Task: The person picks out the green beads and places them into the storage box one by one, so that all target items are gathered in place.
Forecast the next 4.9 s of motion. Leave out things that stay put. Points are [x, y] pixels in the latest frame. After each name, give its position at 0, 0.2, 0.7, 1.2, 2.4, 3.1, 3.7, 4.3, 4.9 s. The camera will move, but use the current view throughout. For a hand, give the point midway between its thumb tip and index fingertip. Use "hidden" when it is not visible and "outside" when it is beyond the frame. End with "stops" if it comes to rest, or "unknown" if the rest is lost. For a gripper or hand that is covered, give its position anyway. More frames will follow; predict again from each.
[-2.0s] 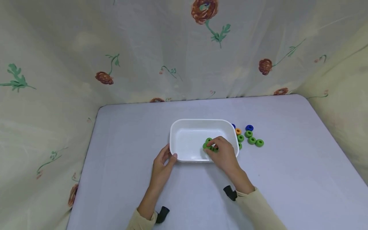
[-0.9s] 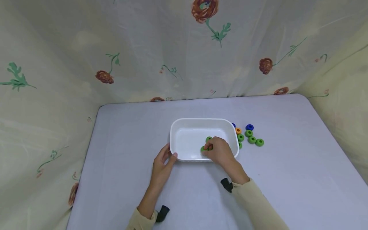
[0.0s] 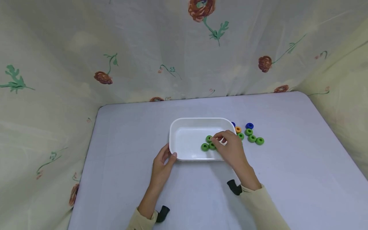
right hand: [215, 138] [229, 133] [257, 136] [257, 139] [259, 139] [259, 140] [258, 141] [258, 143] [256, 137]

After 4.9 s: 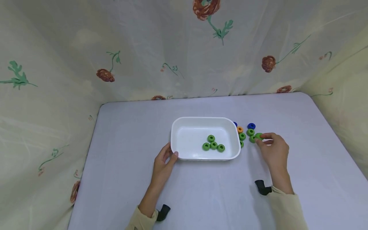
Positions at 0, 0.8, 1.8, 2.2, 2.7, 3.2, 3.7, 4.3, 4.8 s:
green bead: [259, 136] [236, 135] [204, 145] [199, 147] stops
right hand: [258, 137] [237, 136] [207, 145] [202, 147] [203, 147] [203, 147] [204, 144] [235, 130] [243, 138]

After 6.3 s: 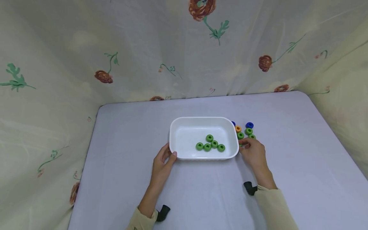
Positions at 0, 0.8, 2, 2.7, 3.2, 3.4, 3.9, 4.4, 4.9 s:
green bead: [240, 144] [240, 144] [241, 144] [240, 134] [225, 134] [218, 137] [209, 139] [204, 138] [203, 140]
right hand: [240, 143] [240, 143] [242, 144] [241, 135] [225, 135] [219, 138] [212, 141] [206, 140] [206, 140]

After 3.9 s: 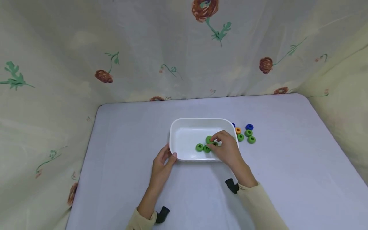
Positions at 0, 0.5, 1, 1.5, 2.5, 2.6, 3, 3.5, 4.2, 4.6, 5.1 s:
right hand: [212, 142] [206, 141] [206, 141] [207, 141] [231, 126] [237, 127] [251, 134] [251, 138] [250, 139] stops

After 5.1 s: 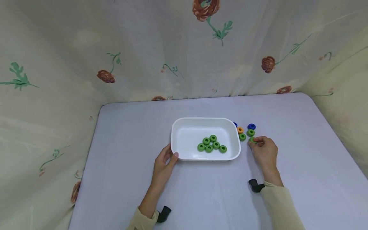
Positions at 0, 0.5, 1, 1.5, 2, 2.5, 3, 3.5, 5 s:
green bead: [252, 140] [252, 138] [249, 133] [231, 133] [223, 137] [220, 139] [218, 141] stops
right hand: [251, 140] [253, 139] [249, 134] [232, 135] [224, 139] [222, 140] [219, 142] [218, 142] [247, 133]

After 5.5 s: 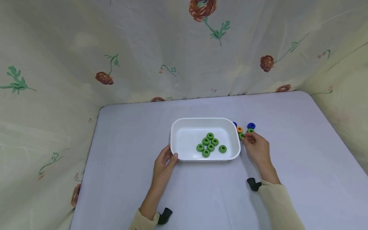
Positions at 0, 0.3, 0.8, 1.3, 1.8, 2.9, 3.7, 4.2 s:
green bead: [241, 136] [242, 137] [242, 137] [242, 136] [242, 137] [245, 133] [230, 130] [217, 142]
right hand: [243, 136] [243, 136] [242, 137] [243, 137] [243, 137] [246, 134] [231, 132] [220, 143]

